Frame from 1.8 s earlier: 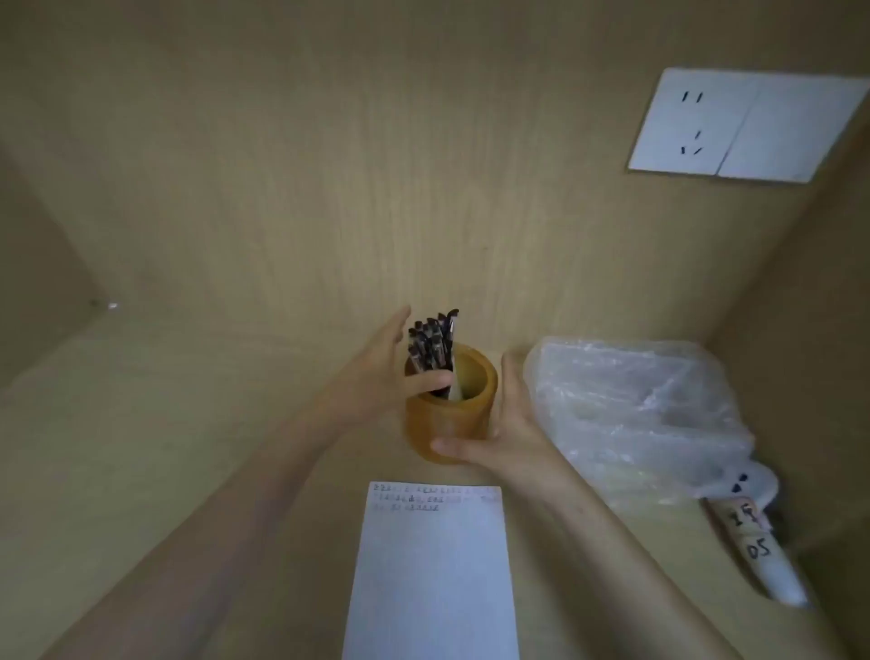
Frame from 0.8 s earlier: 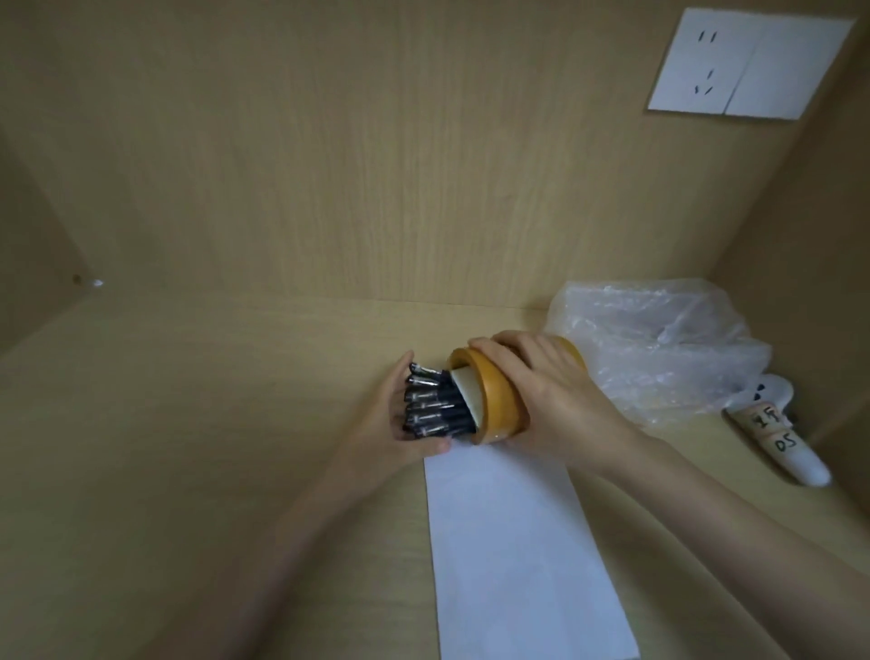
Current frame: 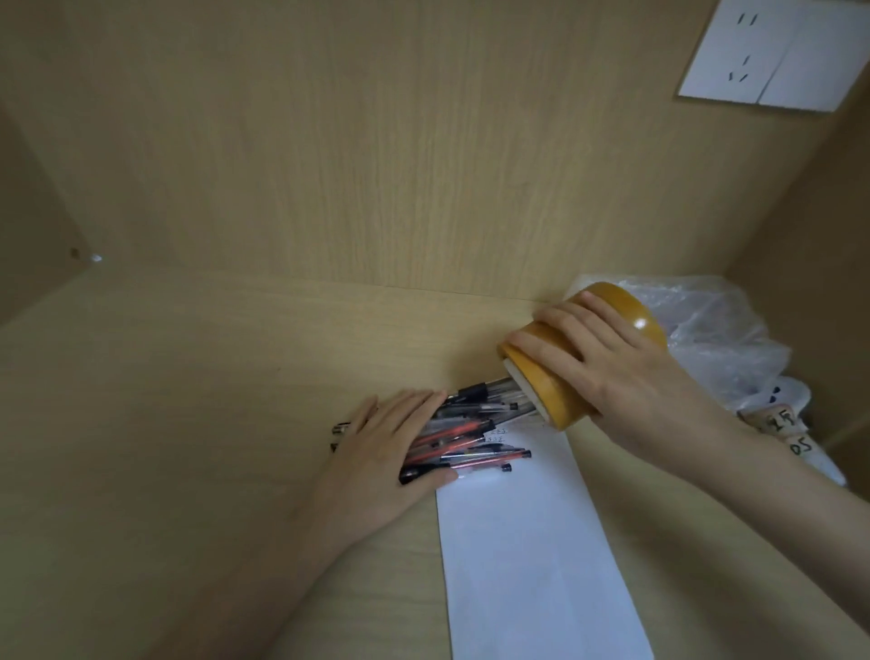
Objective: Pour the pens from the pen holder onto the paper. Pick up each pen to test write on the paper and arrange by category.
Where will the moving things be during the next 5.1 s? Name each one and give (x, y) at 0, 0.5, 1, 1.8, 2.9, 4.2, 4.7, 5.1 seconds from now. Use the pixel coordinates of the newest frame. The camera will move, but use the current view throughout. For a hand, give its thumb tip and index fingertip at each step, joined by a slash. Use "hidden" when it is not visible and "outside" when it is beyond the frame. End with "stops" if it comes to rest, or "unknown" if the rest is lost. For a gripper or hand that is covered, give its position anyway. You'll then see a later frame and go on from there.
orange pen holder: (582, 354) (663, 315) (499, 296) (495, 317) stops
bunch of gel pens: (449, 433) (445, 437) (449, 432) (444, 439) (408, 423) (383, 434) (372, 432) (371, 425)
white sheet of paper: (530, 542) (530, 542) (530, 542) (530, 542) (532, 528) (560, 543) stops
left hand: (459, 472)/(446, 384) (440, 472)/(423, 398) (444, 464)/(434, 393) (454, 485)/(433, 392) (445, 433)/(388, 392) (443, 455)/(420, 382) (422, 413)/(410, 371) (436, 461)/(434, 433)
right hand: (596, 386)/(517, 328) (652, 374)/(605, 265) (467, 326)/(532, 251) (496, 376)/(509, 348) (510, 510)/(524, 465) (542, 534)/(537, 449) (533, 500)/(517, 451) (431, 439)/(445, 454)

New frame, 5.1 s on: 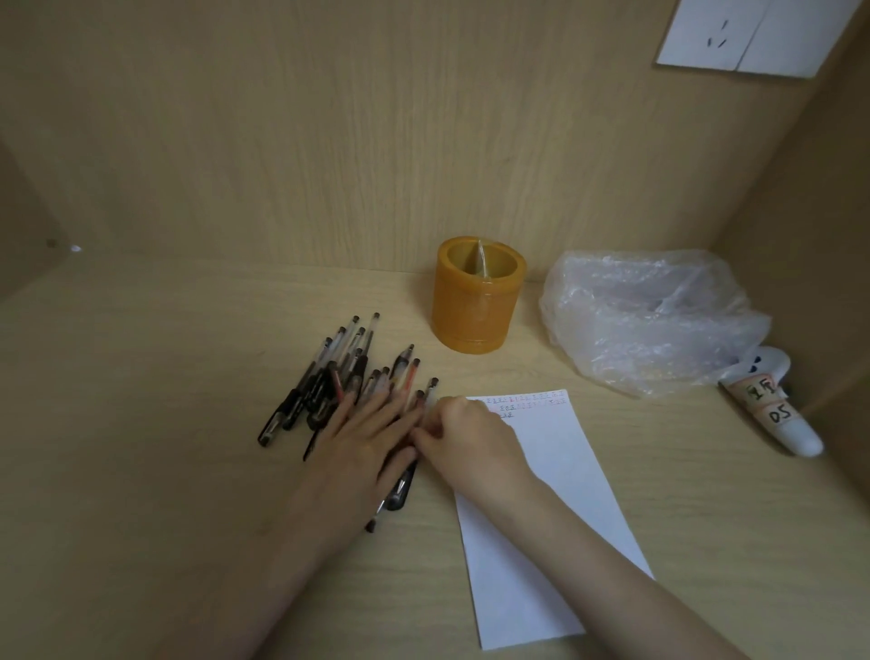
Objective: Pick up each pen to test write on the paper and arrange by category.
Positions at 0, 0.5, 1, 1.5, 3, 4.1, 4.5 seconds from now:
black gel pen with clear barrel: (415, 441) (410, 439) (494, 405) (534, 438) (531, 393) (523, 395) (523, 395)
left hand: (418, 436)/(418, 410) (381, 428)/(414, 373) (466, 441)/(479, 458) (509, 457)/(500, 498) (477, 501)/(497, 488) stops
right hand: (415, 416)/(430, 431) (394, 426)/(413, 433) (484, 404)/(487, 408) (492, 430)/(530, 448) (484, 397)/(497, 417) stops

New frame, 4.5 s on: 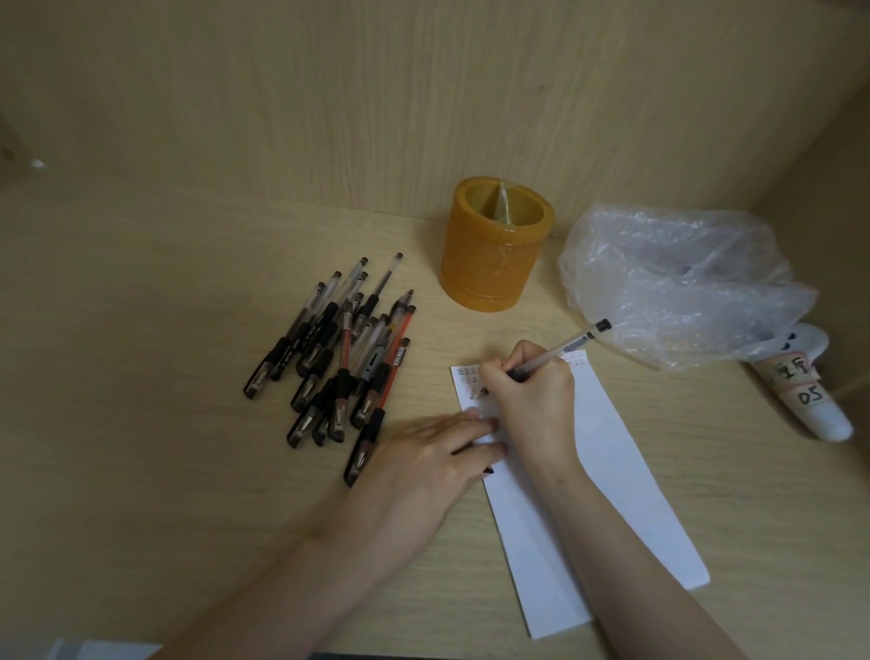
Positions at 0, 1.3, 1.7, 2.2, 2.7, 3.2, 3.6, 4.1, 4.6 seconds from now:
black gel pen with clear barrel: (540, 359) (626, 349) (586, 391) (564, 400) (568, 402) (656, 308) (699, 254) hidden hidden
red gel pen with black grip: (378, 412) (378, 412) (378, 412) (378, 412) (378, 412) (378, 412) (378, 412) (395, 399) (505, 379)
left hand: (482, 469)/(503, 456) (503, 401)/(524, 400) (517, 434)/(517, 369) (534, 439)/(522, 404) (507, 418)/(497, 446) (545, 392)/(544, 366) (531, 465)/(536, 449) (397, 416)/(384, 409) (468, 403)/(473, 403)
right hand: (492, 362)/(506, 382) (589, 303)/(581, 333) (535, 358)/(577, 411) (509, 389)/(535, 420) (558, 387)/(521, 401) (641, 275)/(621, 301) (679, 222)/(661, 272) (557, 315)/(541, 343) (470, 369)/(466, 389)

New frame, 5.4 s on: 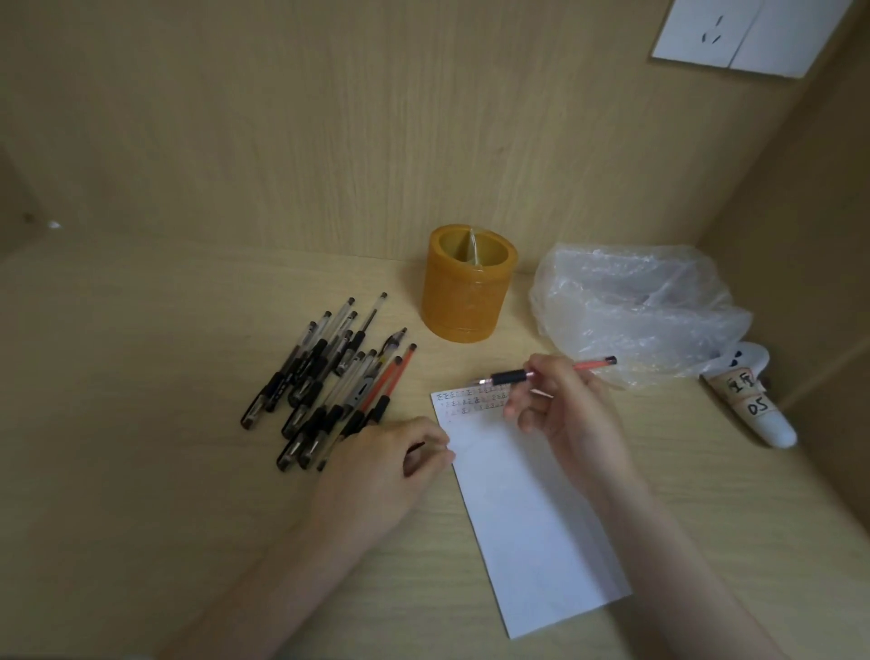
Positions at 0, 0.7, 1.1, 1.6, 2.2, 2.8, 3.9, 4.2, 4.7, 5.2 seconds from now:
red gel pen with black grip: (548, 372) (507, 382) (509, 382) (509, 383) (508, 383) (509, 383) (510, 383) (509, 384) (515, 384) (560, 372)
left hand: (462, 455)/(457, 438) (471, 482)/(471, 468) (470, 480)/(469, 463) (470, 479)/(469, 463) (470, 480)/(469, 463) (470, 481)/(468, 462) (469, 479)/(470, 463) (470, 479)/(470, 464) (472, 479)/(470, 462) (462, 462)/(468, 431)
right hand: (527, 358)/(533, 378) (462, 367)/(473, 397) (473, 385)/(484, 409) (474, 382)/(484, 408) (473, 381)/(485, 409) (473, 388)/(486, 408) (472, 388)/(484, 409) (472, 388)/(484, 408) (478, 387)/(491, 409) (513, 336)/(517, 365)

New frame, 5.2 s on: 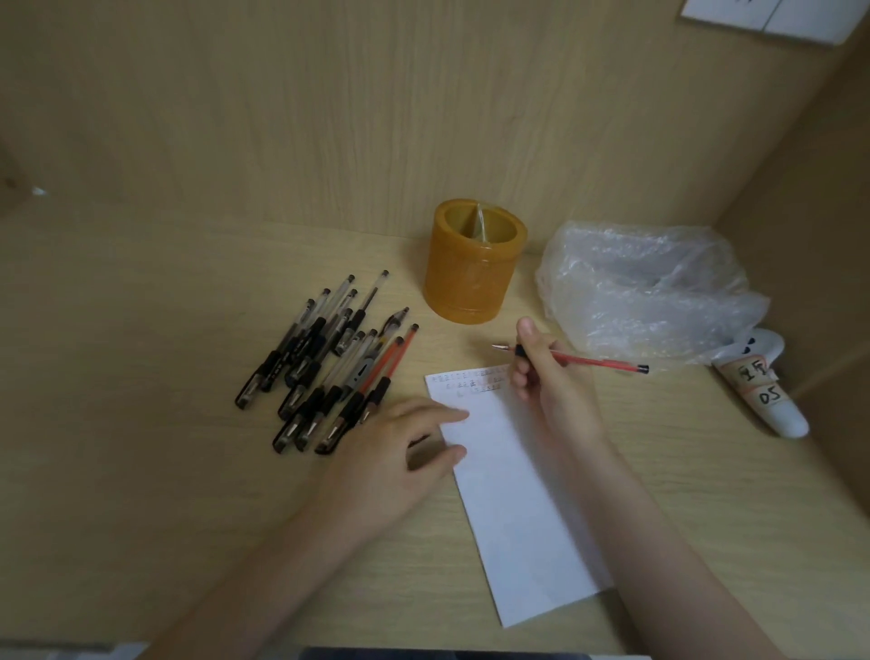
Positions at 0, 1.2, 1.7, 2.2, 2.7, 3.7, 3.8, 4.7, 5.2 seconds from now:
red gel pen with black grip: (571, 358) (501, 403) (500, 378) (491, 337) (490, 327) stops
red gel pen with black grip: (387, 377) (387, 377) (387, 377) (393, 373) (429, 378) (537, 396) (573, 374) (518, 361) (515, 362)
left hand: (464, 449)/(471, 416) (473, 440)/(457, 432) (474, 424)/(450, 416) (373, 419)/(373, 394) (400, 425)/(394, 415) (486, 450)/(443, 466) (489, 454)/(447, 451) (476, 458)/(472, 430) (470, 450)/(464, 424)
right hand: (520, 318)/(523, 349) (466, 408)/(476, 435) (474, 359)/(484, 403) (488, 344)/(477, 346) (451, 367)/(429, 401) (483, 393)/(509, 416) (516, 360)/(522, 377) (474, 363)/(487, 388) (471, 362)/(483, 390)

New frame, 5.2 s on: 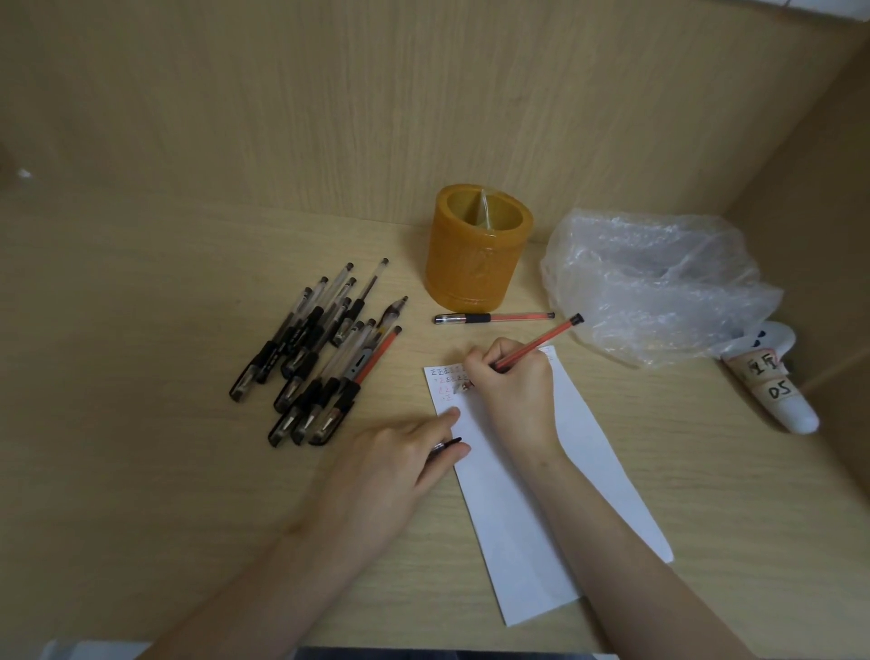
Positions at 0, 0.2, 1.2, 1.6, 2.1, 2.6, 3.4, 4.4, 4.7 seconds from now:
red gel pen with black grip: (519, 354) (520, 353) (523, 354) (521, 355) (521, 353) (565, 351) (544, 390) (511, 390) (508, 358)
left hand: (473, 444)/(467, 418) (472, 445)/(466, 413) (474, 448)/(467, 408) (472, 447)/(466, 411) (472, 446)/(466, 416) (462, 424)/(465, 416) (456, 432)/(466, 391) (474, 424)/(469, 446) (441, 374)/(427, 373)
right hand: (474, 353)/(486, 382) (477, 351)/(489, 378) (476, 355)/(491, 382) (472, 358)/(486, 382) (477, 358)/(495, 381) (511, 312)/(507, 343) (490, 361)/(530, 400) (484, 383)/(480, 420) (495, 332)/(474, 360)

